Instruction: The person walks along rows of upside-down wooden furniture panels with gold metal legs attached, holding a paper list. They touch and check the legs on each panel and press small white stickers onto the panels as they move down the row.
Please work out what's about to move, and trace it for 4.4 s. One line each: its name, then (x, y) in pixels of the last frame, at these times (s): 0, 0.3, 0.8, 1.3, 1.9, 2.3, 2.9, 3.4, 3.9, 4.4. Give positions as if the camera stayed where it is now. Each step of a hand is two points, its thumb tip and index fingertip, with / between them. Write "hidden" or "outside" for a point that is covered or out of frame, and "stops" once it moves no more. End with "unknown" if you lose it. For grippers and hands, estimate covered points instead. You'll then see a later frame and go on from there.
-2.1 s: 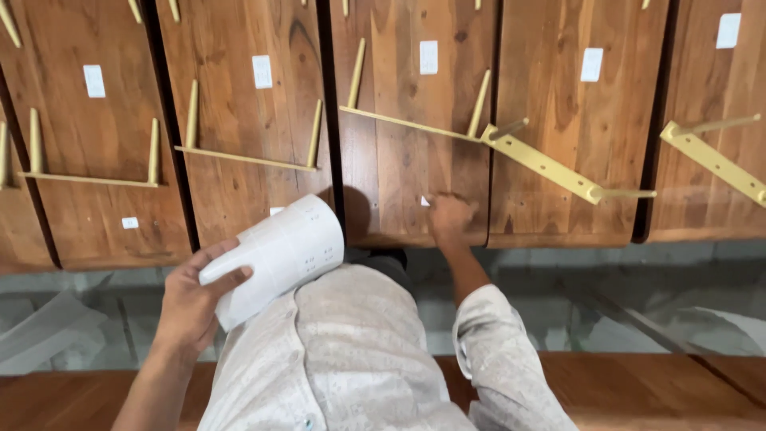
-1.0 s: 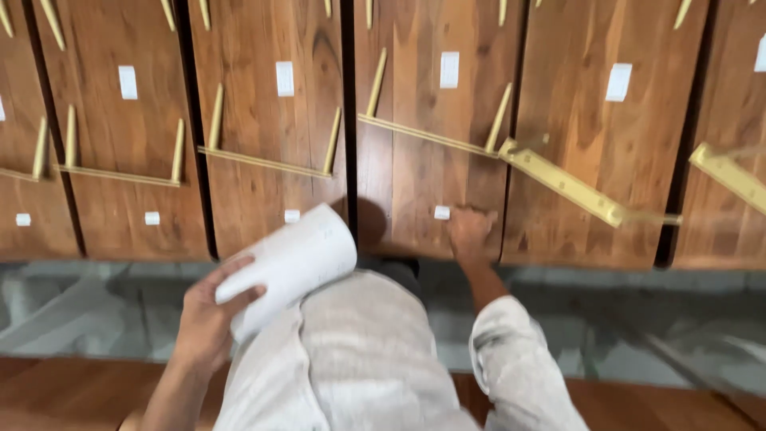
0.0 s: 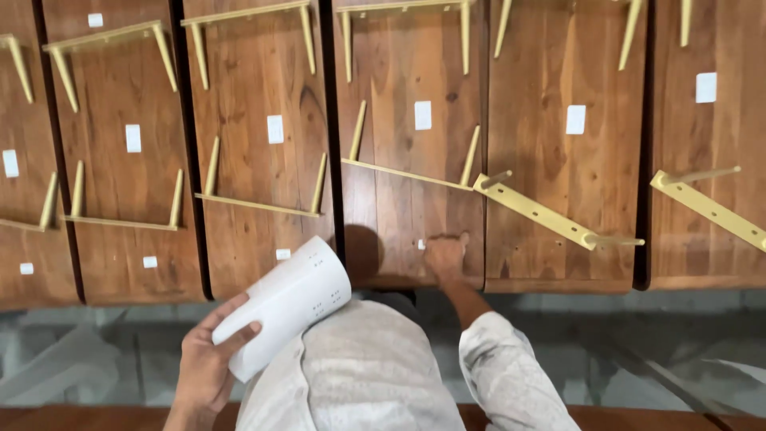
white sticker sheets: (285, 304) (282, 304) (272, 296) (290, 254) (386, 280) (447, 313) (446, 340) (444, 309) (435, 296) (487, 277)
gold metal leg bracket: (535, 212) (535, 212) (535, 212) (535, 212) (516, 211) (526, 209) (532, 217) (561, 212) stops
left hand: (255, 327)/(247, 301) (255, 324)/(247, 298) (240, 317)/(236, 291) (259, 272)/(263, 244) (360, 294)/(348, 269) (432, 331)/(406, 309) (433, 355)/(402, 332) (433, 322)/(405, 297) (417, 314)/(397, 281) (452, 281)/(442, 238)
right hand: (428, 248)/(429, 253) (432, 248)/(435, 252) (434, 276)/(439, 280) (455, 348)/(449, 349) (582, 231)/(577, 232) (602, 196)/(602, 202) (603, 181)/(609, 181) (514, 289)/(517, 258) (509, 275)/(482, 259) (547, 293)/(545, 244)

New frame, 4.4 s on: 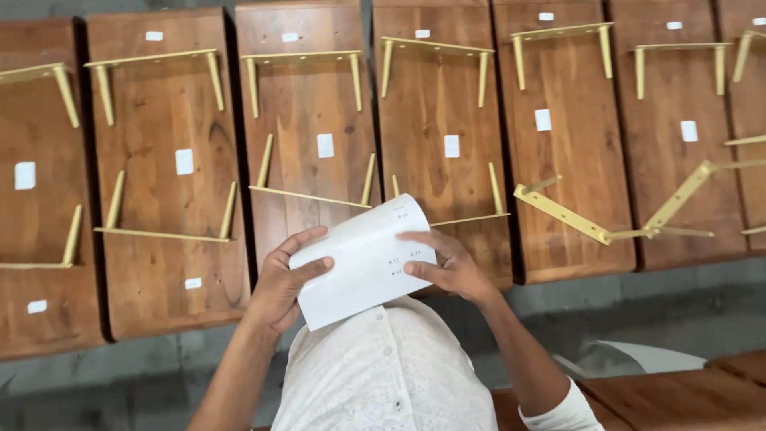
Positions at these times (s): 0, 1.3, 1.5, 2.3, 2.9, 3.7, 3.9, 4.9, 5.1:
white sticker sheets: (363, 260) (354, 259) (337, 271) (344, 279) (359, 270) (348, 279) (344, 281) (352, 284) (356, 280)
left hand: (331, 263)/(327, 233) (330, 270)/(314, 234) (315, 280)/(294, 248) (324, 290)/(299, 264) (342, 287)/(319, 258) (326, 295)/(303, 268) (325, 299)/(301, 272) (328, 303)/(310, 274) (335, 301)/(317, 271)
right hand: (410, 269)/(407, 230) (467, 250)/(466, 245) (465, 259)/(467, 252) (464, 250)/(475, 245) (459, 250)/(464, 259) (462, 260)/(464, 266) (464, 253)/(466, 262) (455, 256)/(457, 257) (446, 263)/(453, 269)

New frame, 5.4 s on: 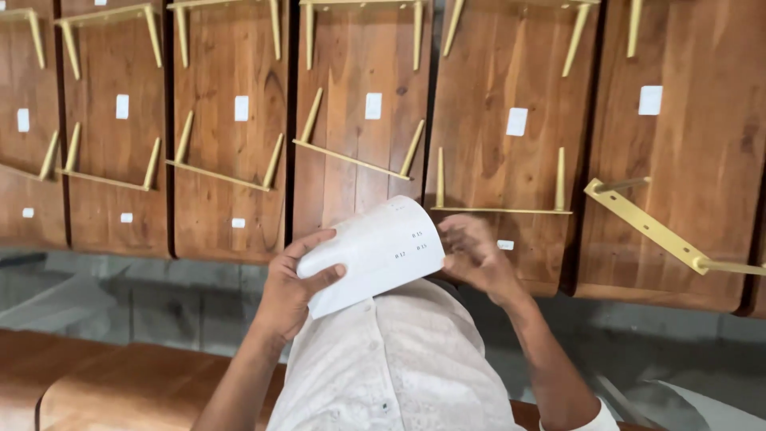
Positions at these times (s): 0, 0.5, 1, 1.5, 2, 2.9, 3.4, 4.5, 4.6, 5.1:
white sticker sheets: (371, 254) (383, 256) (393, 259) (396, 269) (403, 260) (376, 272) (360, 270) (376, 267) (379, 269) (394, 267)
left hand: (342, 272)/(335, 237) (361, 276)/(356, 240) (368, 283)/(365, 246) (375, 293)/(372, 252) (385, 288)/(381, 249) (350, 278)/(340, 247) (338, 280)/(323, 251) (356, 277)/(340, 251) (357, 279)/(341, 253) (373, 278)/(356, 253)
right hand: (448, 251)/(452, 219) (425, 273)/(423, 249) (433, 273)/(430, 248) (441, 279)/(439, 259) (451, 276)/(452, 266) (516, 226)/(523, 220) (517, 218)/(523, 220) (507, 217)/(513, 209) (507, 218)/(514, 209) (499, 209)/(513, 206)

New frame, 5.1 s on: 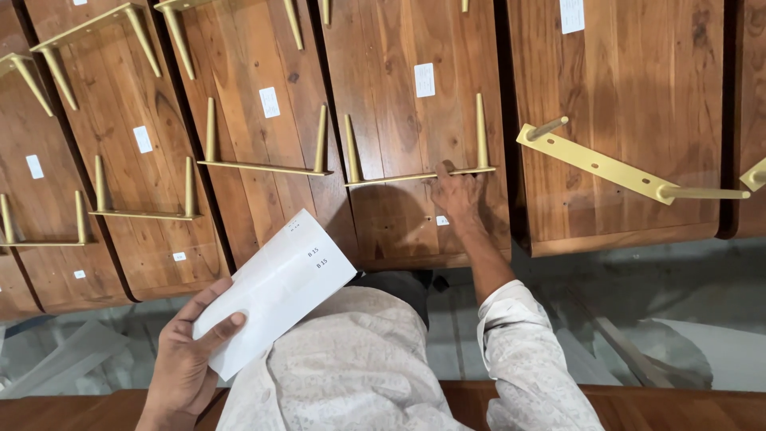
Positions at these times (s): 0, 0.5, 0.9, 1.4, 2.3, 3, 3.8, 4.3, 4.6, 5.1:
white sticker sheets: (275, 292) (282, 287) (283, 288) (284, 289) (296, 282) (294, 277) (257, 232) (399, 220) (459, 253) (456, 285)
gold metal leg bracket: (597, 165) (597, 165) (597, 165) (597, 165) (597, 165) (597, 165) (597, 165) (581, 154) (597, 154) (602, 156)
left hand: (239, 316)/(231, 286) (248, 308)/(239, 280) (246, 312)/(238, 283) (248, 312)/(241, 282) (259, 307)/(255, 278) (255, 301)/(256, 269) (213, 254)/(217, 219) (359, 248)/(346, 218) (433, 283)/(405, 254) (434, 314)/(402, 286)
right hand: (425, 180)/(440, 173) (441, 188)/(445, 168) (427, 180)/(441, 171) (430, 176)/(440, 170) (429, 177)/(437, 163) (454, 187)/(470, 163) (495, 307)/(495, 303) (648, 202)/(675, 196) (679, 155)/(680, 156) (690, 109)/(696, 101)

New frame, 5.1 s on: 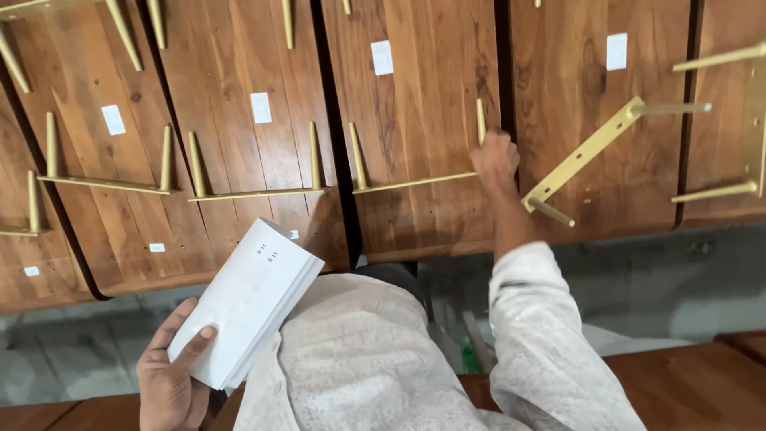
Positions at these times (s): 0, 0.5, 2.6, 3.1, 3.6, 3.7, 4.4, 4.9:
white sticker sheets: (245, 303) (216, 301) hidden hidden (264, 251) (247, 273) (240, 331) (242, 319)
gold metal leg bracket: (416, 182) (429, 192) stops
left hand: (209, 331)/(195, 306) (179, 319)/(166, 291) unknown
right hand: (480, 146)/(489, 138) (413, 232)/(434, 204) (393, 261)/(431, 231) (369, 338)/(393, 320) (366, 306)/(370, 280) (387, 279)/(396, 241) (312, 347)/(308, 292) (342, 321)/(340, 280)

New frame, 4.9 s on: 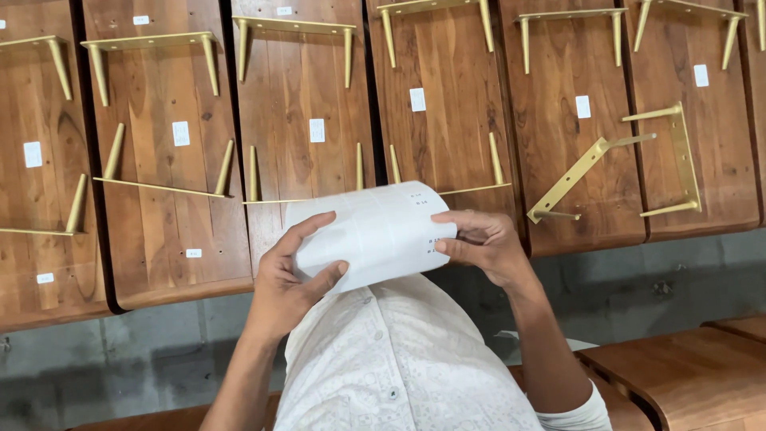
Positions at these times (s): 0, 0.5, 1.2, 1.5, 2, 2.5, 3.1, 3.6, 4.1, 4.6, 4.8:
white sticker sheets: (371, 236) (374, 245) (345, 222) (346, 229) (353, 228) (327, 244) (329, 252) (324, 250) (322, 248) (313, 248) (312, 250)
small white sticker: hidden hidden hidden hidden hidden (448, 215) (446, 233) stops
left hand: (347, 267)/(336, 217) (349, 287)/(353, 248) (323, 277)/(303, 232) (322, 263)/(299, 221) (330, 258)/(308, 215) (312, 264)/(286, 232) (315, 271)/(288, 244) (311, 270)/(285, 241) (308, 268)/(284, 240) (297, 271)/(272, 243) (298, 271)/(273, 242)
right hand: (441, 246)/(437, 217) (440, 240)/(433, 204) (400, 241)/(396, 202) (421, 220)/(416, 183) (425, 216)/(418, 196) (453, 217)/(453, 209) (447, 235)/(457, 222) (442, 233)/(457, 223) (440, 233)/(451, 239) (439, 240)/(440, 242) (444, 233)/(448, 242)

